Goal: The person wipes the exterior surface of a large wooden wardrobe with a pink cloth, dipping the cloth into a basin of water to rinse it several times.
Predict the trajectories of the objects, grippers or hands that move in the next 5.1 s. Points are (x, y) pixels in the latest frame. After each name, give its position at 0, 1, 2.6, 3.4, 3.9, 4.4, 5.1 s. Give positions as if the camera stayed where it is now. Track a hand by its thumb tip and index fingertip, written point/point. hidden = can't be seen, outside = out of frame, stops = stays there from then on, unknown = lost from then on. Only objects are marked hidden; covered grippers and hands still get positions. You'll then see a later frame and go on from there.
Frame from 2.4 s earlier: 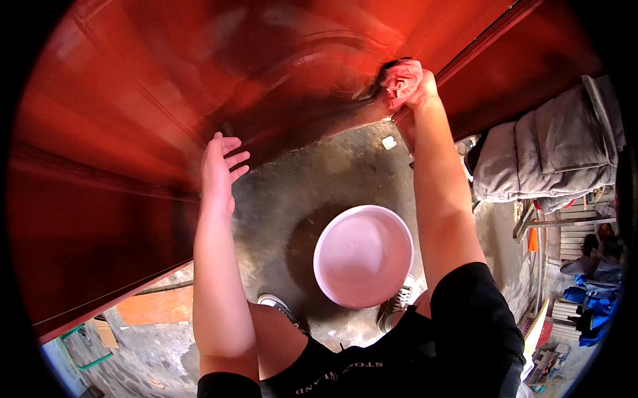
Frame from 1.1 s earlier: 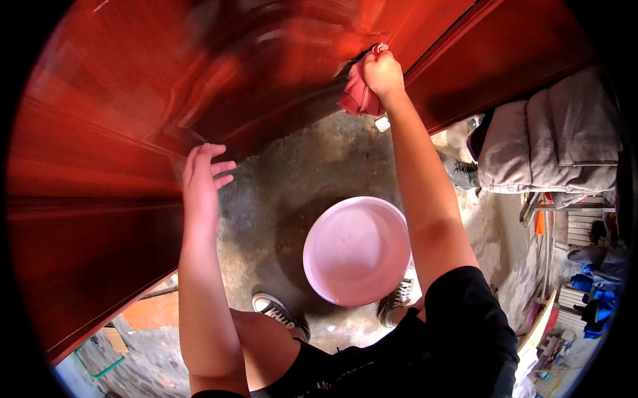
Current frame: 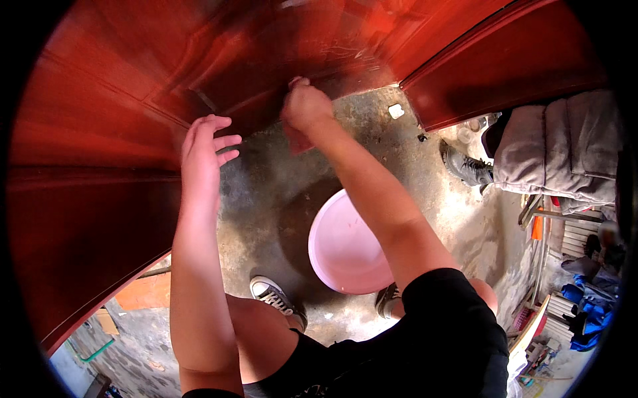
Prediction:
pink cloth: (296, 124) (213, 171) (192, 143) (187, 120) (386, 16) (402, 52) (352, 97)
left hand: (209, 118)/(223, 116) (158, 133)/(166, 129) (140, 147)/(138, 138) (136, 141)/(137, 136) (160, 127)/(163, 122) (196, 117)/(197, 111) (178, 123)/(180, 119)
right hand: (294, 96)/(301, 91) (211, 134)/(222, 124) (181, 92)/(179, 101) (193, 62)/(182, 80) outside (412, 24)/(422, 24) (361, 73)/(371, 69)

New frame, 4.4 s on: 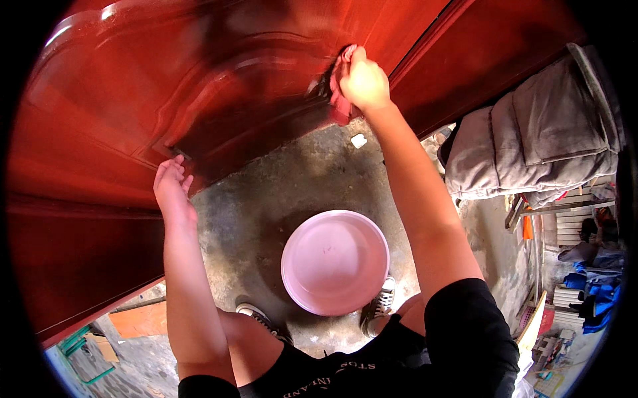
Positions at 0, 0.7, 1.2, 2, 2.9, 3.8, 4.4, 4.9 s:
pink cloth: (339, 90) (310, 136) (191, 204) (245, 159) (319, 170) (251, 98) (182, 122) (153, 155)
left hand: (175, 167)/(175, 162) (160, 172)/(161, 169) (131, 180)/(132, 175) (251, 172)/(228, 146) (317, 185)/(311, 179) (193, 167)/(199, 161) (145, 168)/(148, 163) (111, 186)/(113, 181)
right hand: (344, 62)/(356, 59) (315, 113)/(324, 107) (190, 176)/(198, 167) (256, 148)/(247, 144) (320, 150)/(320, 138) (269, 46)/(282, 56) (170, 137)/(183, 130) (154, 171)/(159, 158)

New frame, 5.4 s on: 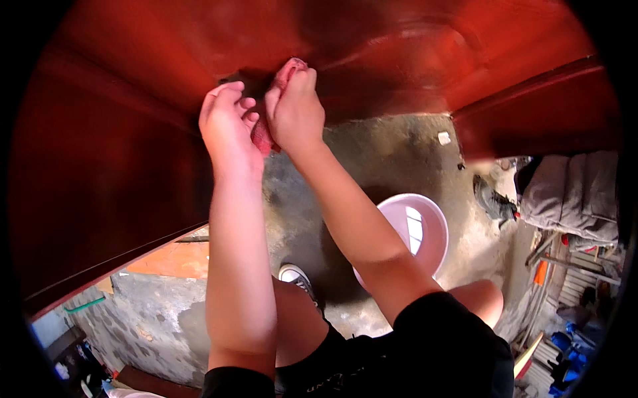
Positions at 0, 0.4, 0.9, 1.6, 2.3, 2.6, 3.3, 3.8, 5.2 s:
pink cloth: (265, 124) (291, 137) (301, 105) (433, 110) (437, 114) (461, 89) (302, 111) (416, 222) (381, 237)
left hand: (236, 88)/(237, 84) (253, 83)/(255, 79) (285, 79)/(287, 75) (325, 85)/(327, 80) (338, 87)/(343, 81) (334, 83)/(339, 81) (275, 80)/(278, 81) (419, 219)/(412, 205) (382, 242)/(378, 241)
right hand: (278, 91)/(289, 80) (304, 109)/(311, 100) (301, 114)/(308, 106) (448, 91)/(456, 88) (450, 87)/(456, 87) (479, 60)/(481, 62) (304, 89)/(311, 84) (431, 197)/(425, 192) (385, 218)/(391, 214)

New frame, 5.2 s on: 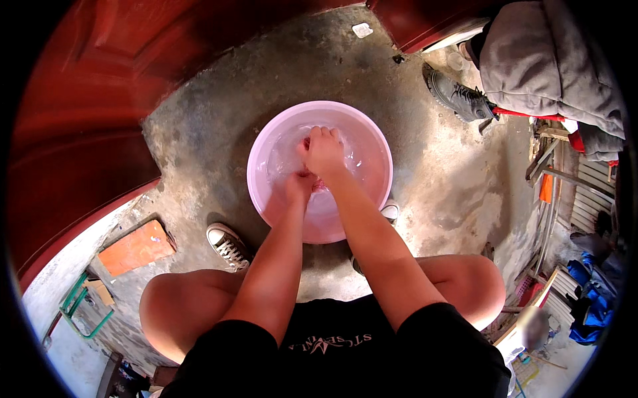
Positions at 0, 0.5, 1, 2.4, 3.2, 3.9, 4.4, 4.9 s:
pink cloth: (311, 167) (314, 171) (309, 168) (316, 172) (321, 175) (320, 175) (322, 183) (322, 175)
left hand: (317, 174)/(315, 173) (316, 170)/(316, 173) (311, 170)/(308, 170) (318, 187)/(315, 169) (331, 189)/(324, 188) (328, 190)/(317, 191) (308, 193)/(303, 181) (303, 176)/(296, 164)
right hand: (303, 144)/(313, 137) (306, 142)/(311, 137) (299, 147)/(308, 147) (332, 172)/(330, 161) (334, 171)/(324, 150) (337, 172)/(328, 156) (338, 195)/(338, 190) (334, 193)/(326, 164)

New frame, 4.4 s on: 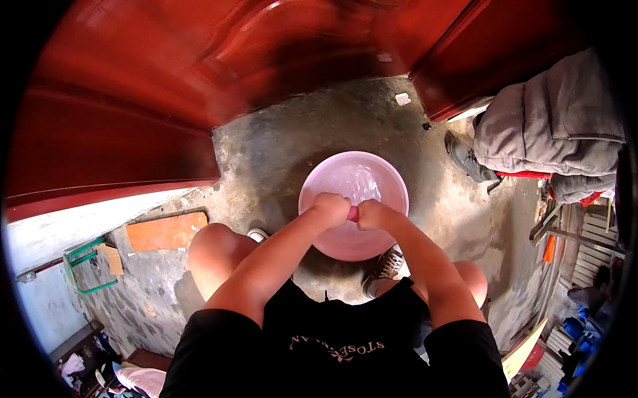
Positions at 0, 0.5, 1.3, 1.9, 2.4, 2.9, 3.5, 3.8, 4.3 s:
pink cloth: (353, 213) (356, 203) (322, 113) (333, 49) (316, 16) (266, 33) (251, 46) (279, 28) (259, 36)
left hand: (342, 218)/(339, 209) (343, 202)/(339, 193) (324, 127)/(329, 120) (270, 103)/(271, 101) (243, 89)/(252, 90) (223, 85)/(234, 84) (213, 86)/(223, 84) (217, 90)/(226, 90) (223, 82)/(233, 81)
right hand: (363, 224)/(363, 221) (363, 217)/(360, 197) (375, 102)/(358, 105) (340, 24)/(359, 23) (323, 23)/(315, 8) (261, 47)/(247, 39) (240, 68)/(230, 63) (276, 45)/(265, 37) (243, 67)/(233, 61)

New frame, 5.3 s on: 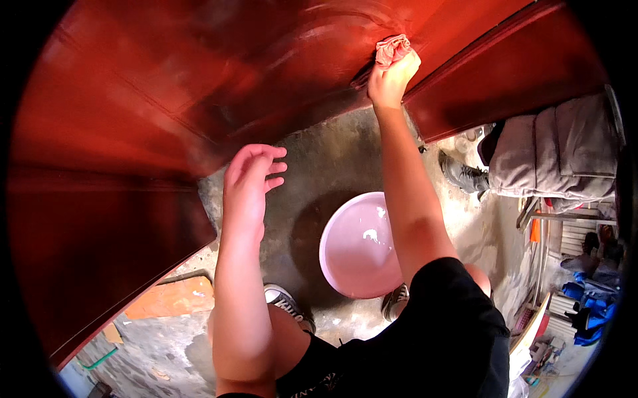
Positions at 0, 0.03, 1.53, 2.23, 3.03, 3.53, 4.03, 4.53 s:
pink cloth: (391, 52) (397, 54) (286, 122) (244, 140) (232, 138) (296, 169) (375, 75) (304, 81)
left hand: (266, 153)/(275, 152) (270, 152)/(280, 152) (209, 163)/(220, 161) (182, 157)/(195, 153) (179, 166)/(190, 163) (293, 174)/(288, 162) (269, 146)/(272, 144) (236, 106)/(243, 104)
right hand: (385, 59)/(397, 44) (389, 58)/(400, 45) (301, 103)/(295, 97) (242, 128)/(245, 118) (234, 129)/(245, 110) (300, 177)/(291, 136) (373, 107)/(391, 79) (306, 96)/(297, 84)

